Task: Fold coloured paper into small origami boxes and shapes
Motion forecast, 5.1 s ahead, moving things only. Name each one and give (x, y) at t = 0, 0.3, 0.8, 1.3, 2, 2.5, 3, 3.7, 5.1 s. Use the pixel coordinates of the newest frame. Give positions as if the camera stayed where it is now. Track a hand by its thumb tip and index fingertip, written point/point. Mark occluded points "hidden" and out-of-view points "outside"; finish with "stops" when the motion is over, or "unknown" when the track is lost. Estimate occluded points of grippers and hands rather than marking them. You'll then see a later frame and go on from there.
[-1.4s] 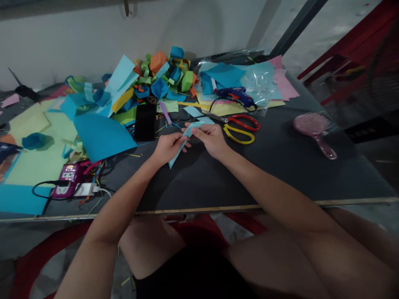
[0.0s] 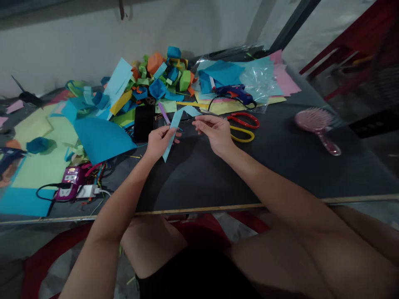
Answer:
light blue folded paper strip: (173, 133) (189, 129) (188, 130) (189, 136) (196, 134) (197, 128) (201, 122) (200, 124) (191, 126)
left hand: (178, 126)/(179, 131) (176, 132)/(179, 130) (178, 134)/(181, 134) (182, 138)/(185, 138) (189, 139)/(191, 144) (186, 137)/(186, 143) (186, 135)/(185, 139) (185, 136)/(185, 137) (195, 146)/(186, 154)
right hand: (194, 123)/(194, 119) (192, 127)/(194, 122) (195, 131)/(200, 128) (204, 141)/(191, 123) (192, 132)/(196, 130) (192, 127)/(196, 125) (198, 120)/(198, 120) (192, 126)/(191, 127) (184, 133)/(180, 141)

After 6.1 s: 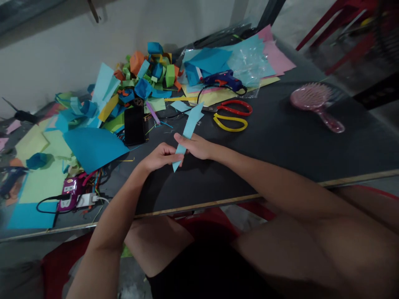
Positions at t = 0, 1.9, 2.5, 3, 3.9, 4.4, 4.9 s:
light blue folded paper strip: (187, 135) (187, 144) (179, 130) (183, 124) (183, 125) (175, 128) (175, 135)
left hand: (187, 157)/(180, 167) (181, 157)/(188, 162) (179, 142)/(184, 140) (172, 137)/(177, 135) (169, 135)/(174, 135) (155, 135)/(161, 131) (171, 139)/(170, 136)
right hand: (174, 136)/(183, 156) (198, 109)/(186, 129) (183, 116)/(182, 121) (190, 117)/(192, 120) (203, 103)/(196, 115) (180, 128)/(178, 128) (177, 132)/(178, 135)

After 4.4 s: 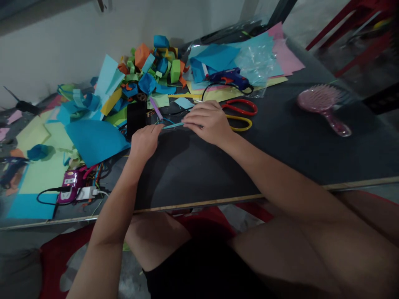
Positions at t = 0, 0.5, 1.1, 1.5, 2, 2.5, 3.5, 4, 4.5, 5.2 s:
light blue folded paper strip: (177, 125) (177, 132) (177, 133) (177, 136) (178, 124) (171, 113) (164, 128) (164, 137) (165, 131) (170, 138)
left hand: (157, 131)/(163, 127) (172, 136)/(172, 132) (174, 137)/(174, 131) (174, 139)/(177, 137) (160, 129)/(162, 128) (136, 110)/(144, 113) (173, 128)/(171, 132) (151, 116)/(156, 123) (147, 113)/(153, 116) (173, 129)/(171, 136)
right hand: (183, 125)/(180, 125) (179, 129)/(180, 131) (179, 132)/(180, 133) (177, 135)/(176, 138) (187, 117)/(188, 121) (184, 117)/(188, 120) (170, 140)/(181, 144) (173, 146)/(180, 148) (173, 142)/(179, 145) (178, 141)/(172, 142)

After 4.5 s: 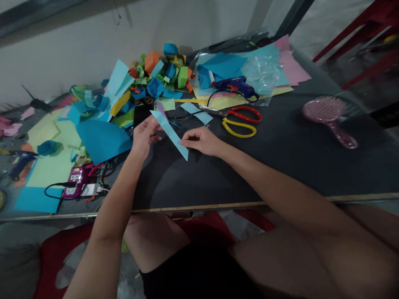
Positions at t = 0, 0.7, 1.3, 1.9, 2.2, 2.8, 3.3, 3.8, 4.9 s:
light blue folded paper strip: (171, 134) (175, 141) (177, 131) (177, 131) (181, 140) (180, 141) (181, 136) (181, 136) (185, 129)
left hand: (155, 115)/(160, 118) (179, 132)/(177, 139) (183, 140)/(182, 140) (182, 136)/(181, 140) (175, 127)/(177, 139) (176, 143)/(174, 125) (180, 140)/(181, 130) (175, 130)/(179, 128) (177, 131)/(177, 130)
right hand: (178, 144)/(184, 148) (183, 143)/(177, 144) (176, 138)/(180, 141) (183, 142)/(182, 142) (185, 132)/(183, 132) (181, 146)/(179, 128) (182, 145)/(180, 122) (177, 137)/(176, 144) (180, 133)/(180, 125)

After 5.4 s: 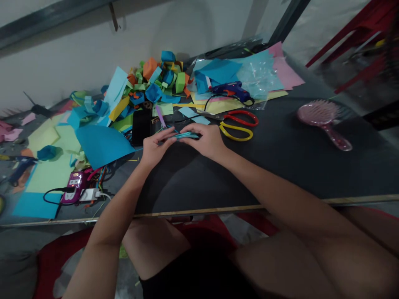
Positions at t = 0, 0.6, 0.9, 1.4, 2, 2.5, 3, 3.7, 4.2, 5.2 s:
light blue folded paper strip: (185, 135) (183, 137) (181, 137) (180, 140) (186, 142) (183, 145) (181, 141) (183, 137) (185, 140) (186, 140)
left hand: (177, 140)/(175, 132) (184, 144)/(184, 142) (183, 144)/(184, 147) (185, 145)/(185, 149) (188, 151)/(187, 161) (187, 149)/(187, 157) (186, 145)/(184, 152) (181, 142)/(181, 149) (175, 145)/(177, 142) (177, 149)/(186, 131)
right hand: (178, 139)/(181, 134) (179, 138)/(178, 125) (180, 137)/(177, 124) (182, 136)/(182, 133) (175, 148)/(171, 147) (179, 140)/(175, 144) (178, 132)/(175, 138) (179, 140)/(175, 132) (179, 148)/(176, 139) (181, 146)/(174, 126)

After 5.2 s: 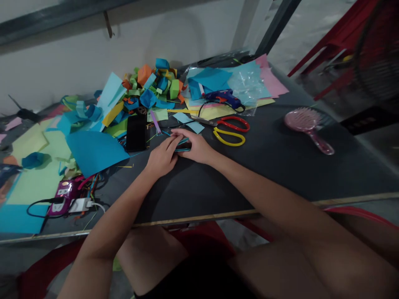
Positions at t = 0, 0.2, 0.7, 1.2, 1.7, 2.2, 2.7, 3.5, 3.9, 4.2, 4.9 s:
light blue folded paper strip: (182, 145) (181, 145) (168, 144) (162, 141) (165, 143) (170, 144) (176, 148) (172, 151) (172, 151) (173, 150) (175, 146)
left hand: (173, 155)/(182, 137) (170, 157)/(181, 134) (171, 146)/(167, 128) (164, 137)/(159, 124) (164, 141)/(159, 124) (168, 142)/(158, 122) (170, 151)/(178, 150) (170, 152)/(177, 150) (169, 152)/(174, 154) (168, 151)/(171, 152) (168, 146)/(172, 147)
right hand: (177, 152)/(169, 132) (177, 154)/(171, 127) (172, 154)/(172, 127) (171, 156)/(166, 150) (172, 147)/(171, 154) (174, 148)/(178, 152) (183, 154)/(177, 151) (176, 158)/(169, 143) (175, 163)/(166, 146) (174, 161)/(170, 147) (180, 152)/(180, 138)

